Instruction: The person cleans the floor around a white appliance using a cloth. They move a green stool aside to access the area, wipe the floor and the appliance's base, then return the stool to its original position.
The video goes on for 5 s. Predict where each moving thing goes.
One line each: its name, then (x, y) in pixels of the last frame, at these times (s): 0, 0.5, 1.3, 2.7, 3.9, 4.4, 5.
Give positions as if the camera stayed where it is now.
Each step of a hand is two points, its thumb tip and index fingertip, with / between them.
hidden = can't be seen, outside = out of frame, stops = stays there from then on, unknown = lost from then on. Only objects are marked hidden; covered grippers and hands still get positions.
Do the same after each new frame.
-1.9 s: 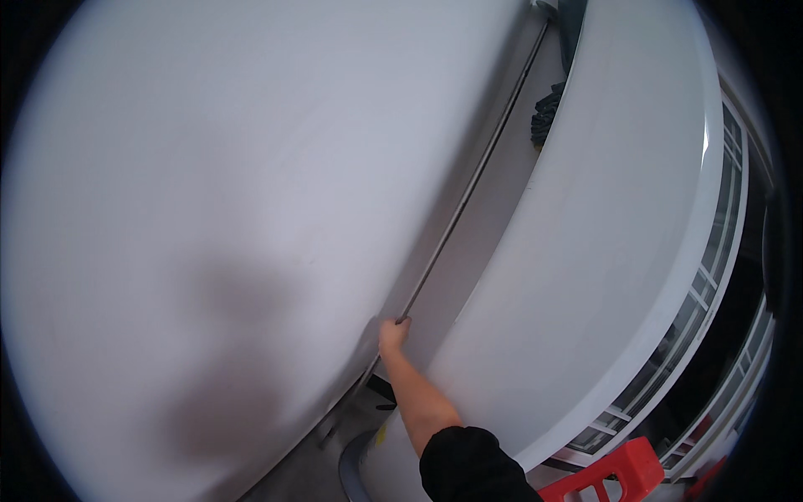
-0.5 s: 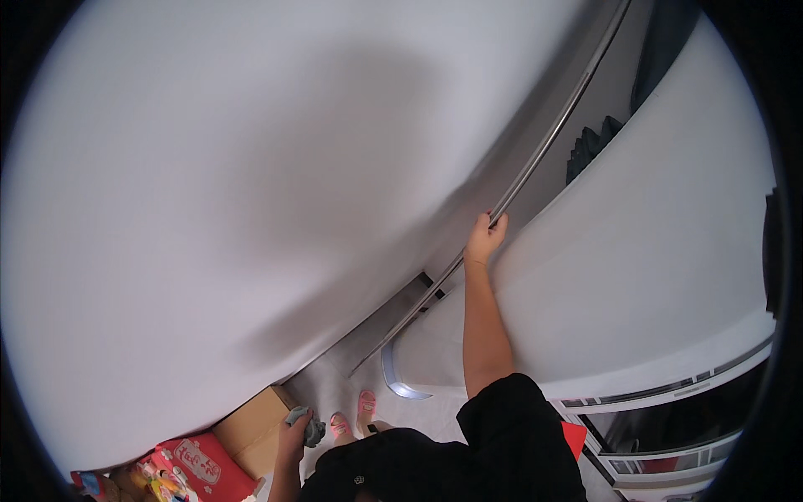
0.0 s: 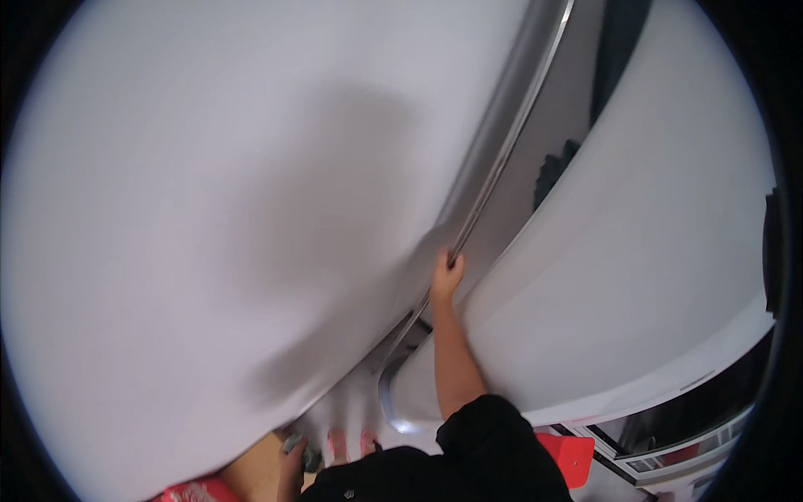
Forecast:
metal pole with round gray head: (469, 228) (490, 186) (491, 203) (541, 121) hidden (709, 387) (703, 328)
gray-green cloth: (305, 454) (315, 440) (337, 410) (291, 449) (400, 433) hidden hidden
left hand: (305, 441)/(304, 440) (312, 422)/(312, 429) (342, 403)/(343, 396) (296, 432)/(296, 424) (409, 425)/(415, 417) (485, 456)/(484, 453) (476, 469)/(482, 457)
right hand: (445, 248)/(447, 255) (456, 221)/(459, 227) (435, 277)/(443, 277) (523, 129)/(537, 137) (672, 474)/(672, 476) (663, 397)/(662, 406) (664, 346)/(666, 348)

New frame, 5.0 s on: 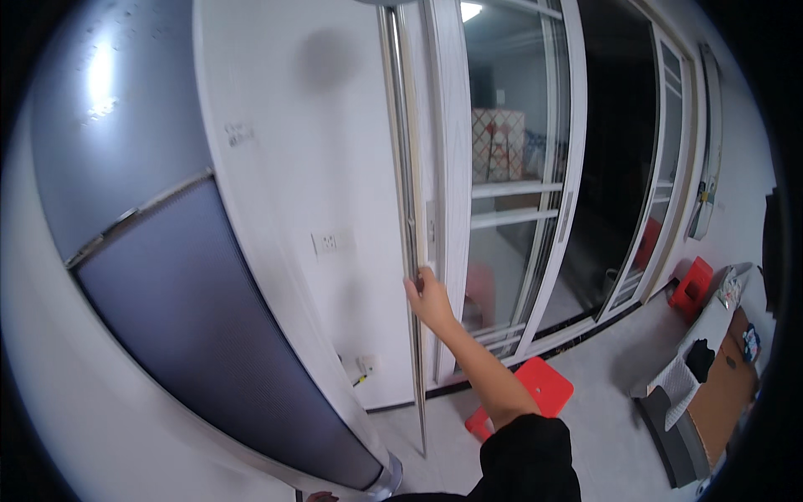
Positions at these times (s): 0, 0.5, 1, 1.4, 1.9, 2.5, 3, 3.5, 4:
metal pole with round gray head: (410, 226) (386, 212) (382, 204) (387, 207) hidden hidden hidden hidden hidden
gray-green cloth: hidden hidden hidden hidden outside outside outside (298, 459) (290, 436)
left hand: outside/(334, 501) outside outside/(338, 501) (342, 501)/(343, 501) outside outside outside outside outside
right hand: (407, 281)/(418, 276) (385, 258)/(394, 256) (380, 255)/(390, 247) (407, 400)/(402, 399) outside outside outside (299, 454)/(299, 457) (293, 435)/(298, 440)

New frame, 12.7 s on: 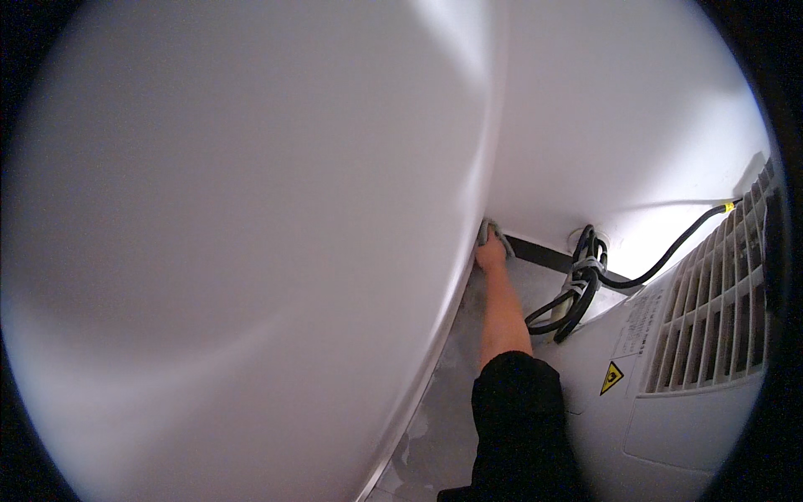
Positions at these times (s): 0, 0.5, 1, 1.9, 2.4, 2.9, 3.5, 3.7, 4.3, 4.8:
gray-green cloth: (492, 233) (485, 233) (494, 231) (478, 271) (469, 305) (405, 447) outside outside outside (435, 413)
right hand: (481, 250)/(489, 230) (477, 244)/(488, 229) (500, 241)/(501, 226) (483, 272)/(491, 266) (451, 310)/(452, 316) (383, 464)/(390, 466) outside outside outside (434, 426)/(443, 407)

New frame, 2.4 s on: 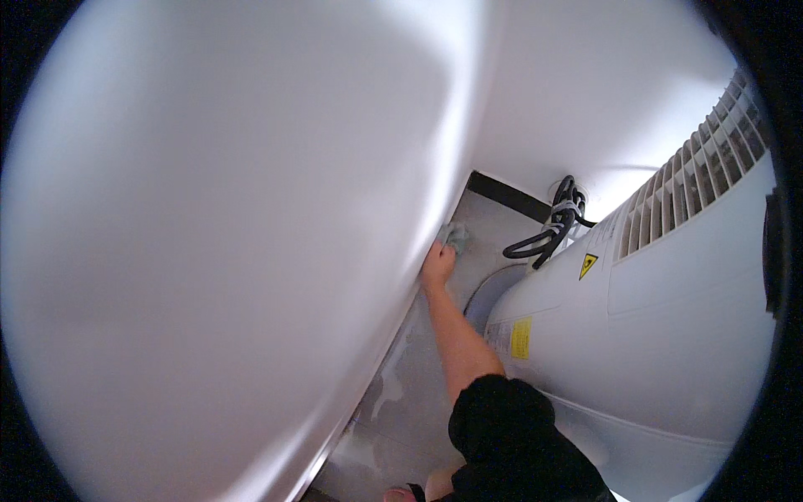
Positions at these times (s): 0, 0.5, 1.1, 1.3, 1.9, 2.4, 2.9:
gray-green cloth: (452, 238) (382, 375) (388, 456) (392, 450) (397, 460) (414, 341) (353, 423)
left hand: outside outside (343, 462)/(339, 445) (354, 449)/(352, 432) (393, 459)/(395, 446) (407, 489)/(406, 470) outside
right hand: (435, 240)/(434, 248) (359, 392)/(366, 396) (376, 444)/(369, 447) (376, 441)/(368, 442) (391, 470)/(372, 444) (412, 354)/(421, 334) (352, 441)/(352, 427)

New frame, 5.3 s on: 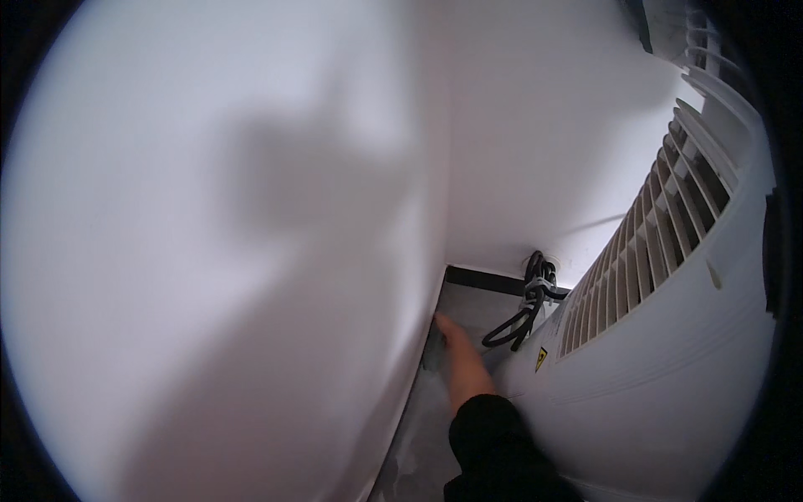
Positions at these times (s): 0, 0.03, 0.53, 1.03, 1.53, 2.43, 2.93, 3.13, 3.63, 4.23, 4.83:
gray-green cloth: (434, 339) (435, 339) (436, 341) (447, 294) (447, 288) (447, 290) (448, 291) (449, 303) (432, 340) (415, 412) (421, 400)
left hand: outside outside (186, 501)/(165, 487) (195, 485)/(177, 470) (208, 461)/(192, 447) (221, 440)/(208, 429) (234, 440)/(222, 429) (230, 437)/(220, 428) (212, 453)/(199, 442) (165, 463)/(154, 449) outside
right hand: (427, 321)/(430, 324) (428, 321)/(431, 324) (433, 329)/(435, 331) (449, 293)/(457, 293) (445, 286)/(448, 282) (444, 298)/(449, 285) (444, 299)/(448, 295) (447, 304)/(453, 300) (432, 346)/(434, 338) (404, 421)/(407, 406) (413, 397)/(413, 389)

